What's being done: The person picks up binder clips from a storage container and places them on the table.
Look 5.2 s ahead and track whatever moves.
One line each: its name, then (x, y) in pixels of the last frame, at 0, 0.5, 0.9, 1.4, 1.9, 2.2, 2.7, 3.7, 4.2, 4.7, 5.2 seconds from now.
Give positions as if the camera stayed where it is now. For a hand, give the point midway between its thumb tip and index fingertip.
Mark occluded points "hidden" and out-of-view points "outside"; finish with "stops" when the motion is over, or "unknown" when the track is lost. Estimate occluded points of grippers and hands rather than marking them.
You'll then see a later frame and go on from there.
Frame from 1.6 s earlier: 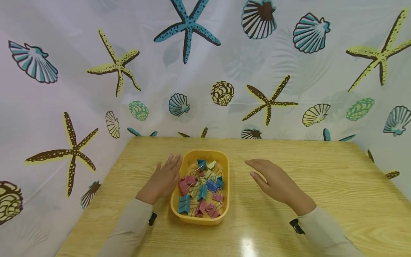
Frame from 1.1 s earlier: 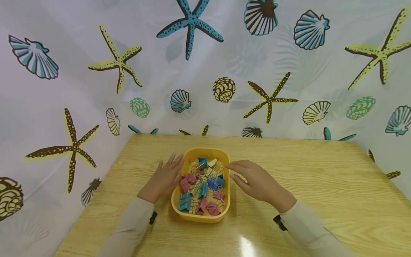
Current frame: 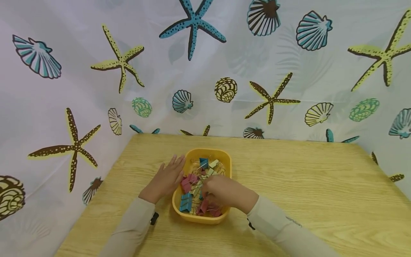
pink binder clip: (204, 206) (203, 199) (209, 188) (239, 168) (244, 171) (244, 173) (244, 174) (242, 174) stops
right hand: (206, 196) (204, 188) (212, 177) (237, 158) (242, 160) (241, 161) (241, 163) (240, 162) (240, 162) (244, 161) (247, 157)

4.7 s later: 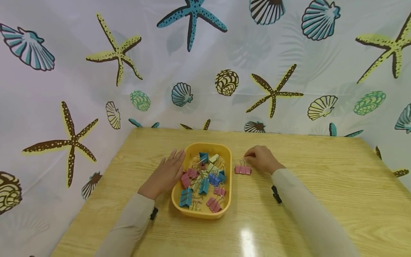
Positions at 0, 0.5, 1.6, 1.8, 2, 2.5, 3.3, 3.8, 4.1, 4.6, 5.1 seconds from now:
pink binder clip: (214, 205) (214, 205) (214, 205) (214, 205) (214, 205) (214, 205) (214, 206) (211, 201) (213, 186) (246, 166) (259, 168)
right hand: (245, 156) (248, 153) (214, 183) (217, 189) (218, 190) (218, 193) (220, 197) (217, 189) (216, 177) (244, 157) (256, 159)

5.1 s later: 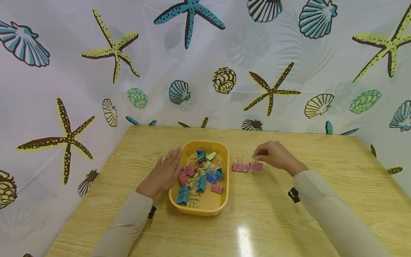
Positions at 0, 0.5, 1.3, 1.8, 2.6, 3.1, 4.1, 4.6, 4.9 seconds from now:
right hand: (253, 157) (252, 158) (250, 157) (251, 157) (216, 165) (197, 178) (191, 189) (190, 190) (188, 187)

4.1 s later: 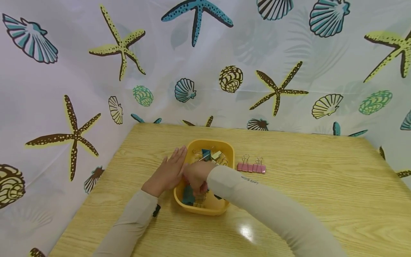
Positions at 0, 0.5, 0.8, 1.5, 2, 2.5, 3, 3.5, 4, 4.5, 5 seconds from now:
large teal binder clip: (189, 196) (190, 196) (192, 197) (186, 191) (194, 190) (198, 184) (210, 177) (232, 167) (261, 160) (278, 161) (277, 166)
right hand: (196, 188) (195, 190) (193, 186) (199, 185) (201, 183) (204, 177) (212, 168) (233, 156) (261, 148) (276, 148) (274, 154)

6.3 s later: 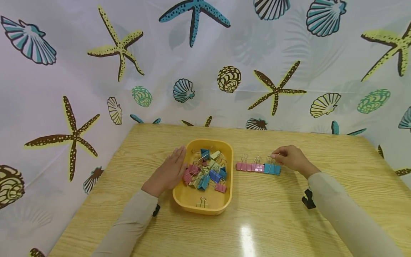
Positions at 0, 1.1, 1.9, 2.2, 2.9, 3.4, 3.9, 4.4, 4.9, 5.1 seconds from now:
right hand: (269, 155) (272, 148) (221, 160) (209, 170) (198, 184) (195, 187) (199, 191) (203, 193) stops

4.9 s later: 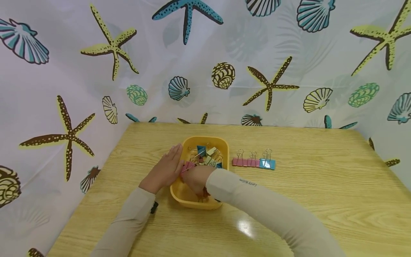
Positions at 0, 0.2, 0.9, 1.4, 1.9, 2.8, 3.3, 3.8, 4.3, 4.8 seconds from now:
pale yellow binder clip: (202, 200) (202, 199) (203, 188) (216, 167) (243, 150) (282, 163) stops
right hand: (199, 190) (201, 189) (205, 180) (215, 161) (239, 145) (276, 156) (275, 160) (275, 159) (275, 158) (276, 155)

